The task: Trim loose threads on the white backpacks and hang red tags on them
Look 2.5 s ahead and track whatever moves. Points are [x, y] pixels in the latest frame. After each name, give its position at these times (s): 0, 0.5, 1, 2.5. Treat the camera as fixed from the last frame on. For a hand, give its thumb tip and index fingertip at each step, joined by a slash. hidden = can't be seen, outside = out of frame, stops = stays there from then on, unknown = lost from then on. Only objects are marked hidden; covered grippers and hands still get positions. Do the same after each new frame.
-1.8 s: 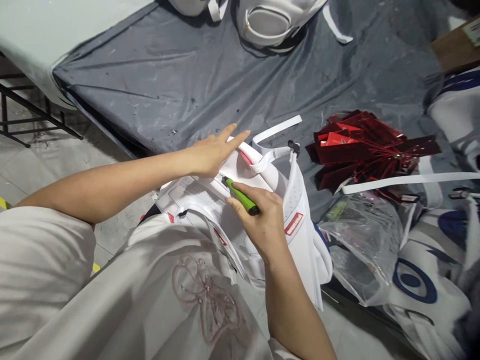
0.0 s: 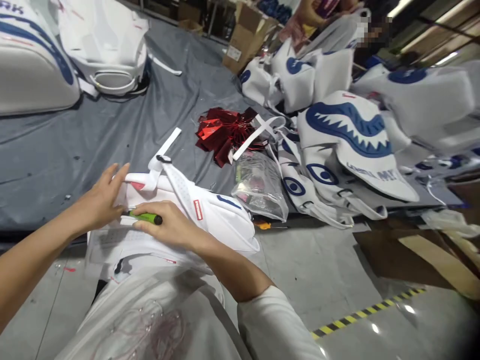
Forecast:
white shark-print backpack: [173, 228] [178, 223] [186, 227] [168, 230]
green pen-shaped thread trimmer: [145, 217] [254, 199] hidden [159, 218]
left hand: [126, 202]/[129, 164] [129, 203]/[129, 167] [125, 205]/[130, 168] [126, 236]/[91, 207]
right hand: [134, 224]/[130, 219] [247, 194]/[246, 197] [246, 204]/[243, 197] [163, 209]/[148, 213]

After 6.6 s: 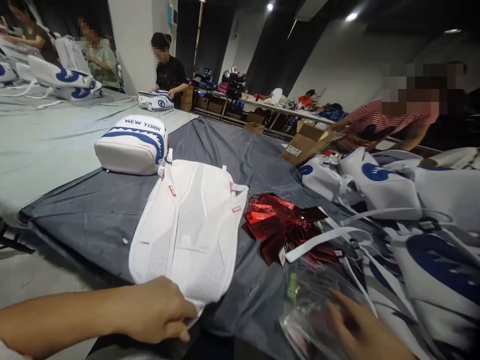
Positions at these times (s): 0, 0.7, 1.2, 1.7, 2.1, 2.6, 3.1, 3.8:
white shark-print backpack: [189, 230] [176, 276] [170, 290] [179, 251] [181, 250] [172, 264] [170, 251] [226, 191]
green pen-shaped thread trimmer: hidden [241, 292] [239, 320] [245, 313] [243, 309] [245, 270] hidden hidden
left hand: [189, 318]/[190, 309] outside [207, 270]/[213, 253] [211, 264]/[203, 261] [209, 262]/[202, 262] [199, 237]/[204, 220] [198, 186]/[186, 193] [312, 228]/[299, 220]
right hand: [317, 296]/[311, 282] [225, 290]/[233, 283] [225, 317]/[233, 308] [203, 281]/[207, 275] [203, 278]/[207, 274] [206, 265]/[205, 263] [240, 217]/[237, 215] [300, 242]/[295, 239]

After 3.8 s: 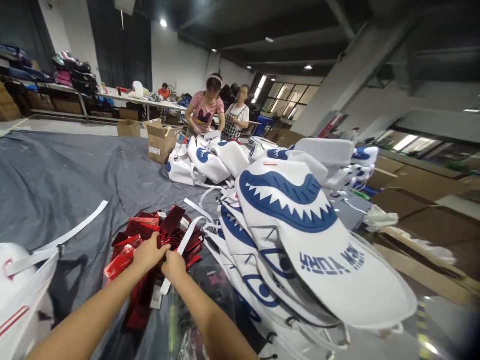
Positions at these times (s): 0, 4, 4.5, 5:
bunch of shiny red tags: [151, 255] [136, 254] stops
right hand: [167, 263]/[165, 259] outside outside unknown

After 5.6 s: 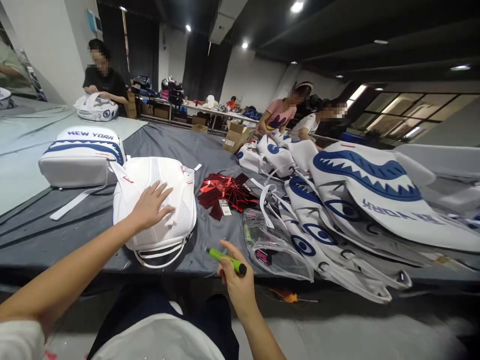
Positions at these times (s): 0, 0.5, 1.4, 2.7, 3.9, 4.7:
white shark-print backpack: [156, 205] [147, 231] [154, 252] [165, 244] [162, 240] [162, 235]
green pen-shaped thread trimmer: [227, 261] [178, 244] [214, 286] [203, 227] [220, 235] [216, 228]
left hand: [173, 214]/[171, 197] [173, 304]/[174, 275] [204, 243]/[202, 234] [178, 188]/[172, 184] [197, 231]/[195, 229] [196, 230]/[193, 233]
right hand: [221, 255]/[216, 245] [174, 248]/[168, 239] [209, 286]/[210, 279] [199, 214]/[199, 219] [210, 228]/[210, 227] [204, 223]/[204, 228]

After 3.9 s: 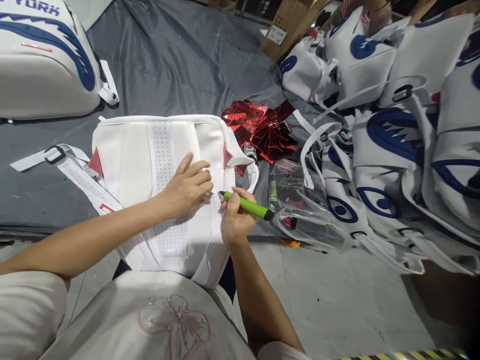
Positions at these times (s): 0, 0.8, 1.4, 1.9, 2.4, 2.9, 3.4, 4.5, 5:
white shark-print backpack: [167, 195] [163, 188] [165, 185] [166, 188] [160, 204] [163, 216] [146, 237] [180, 234] [176, 228]
green pen-shaped thread trimmer: [247, 205] [243, 195] [235, 183] [234, 179] [232, 182] [226, 186] [245, 271] [209, 236] [213, 222]
left hand: [211, 195]/[209, 192] [210, 194]/[206, 195] [209, 193]/[207, 196] [208, 192]/[206, 194] [208, 191]/[204, 193] [205, 188]/[203, 185] [207, 215]/[190, 204] [187, 188]/[220, 150] [185, 192]/[215, 151]
right hand: [232, 194]/[232, 190] [225, 187]/[223, 193] [218, 178]/[219, 190] [217, 175]/[219, 191] [216, 178]/[218, 197] [216, 180]/[214, 188] [229, 238]/[243, 249] [198, 226]/[197, 212] [197, 215]/[199, 199]

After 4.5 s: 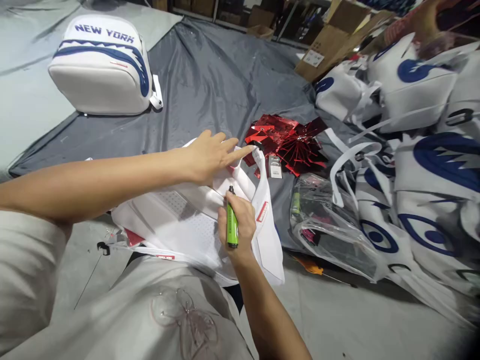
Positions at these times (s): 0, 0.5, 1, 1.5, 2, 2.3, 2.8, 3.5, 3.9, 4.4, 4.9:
white shark-print backpack: [203, 218] [199, 213] [196, 216] [196, 212] [197, 207] [201, 207] [196, 209] stops
green pen-shaped thread trimmer: [232, 219] [235, 210] [227, 184] [228, 182] [264, 199] [239, 195] [232, 196] [228, 197] stops
left hand: [214, 179]/[251, 148] [211, 184]/[245, 149] [208, 176]/[229, 143] [216, 174]/[241, 148] [214, 178]/[232, 143] [214, 176]/[231, 144] [214, 170]/[231, 145] stops
right hand: [222, 210]/[224, 195] [222, 202]/[225, 188] [223, 181]/[232, 160] [229, 184]/[233, 162] [244, 191]/[246, 188] [231, 196]/[223, 190] [229, 197]/[217, 195] [227, 197]/[216, 192] stops

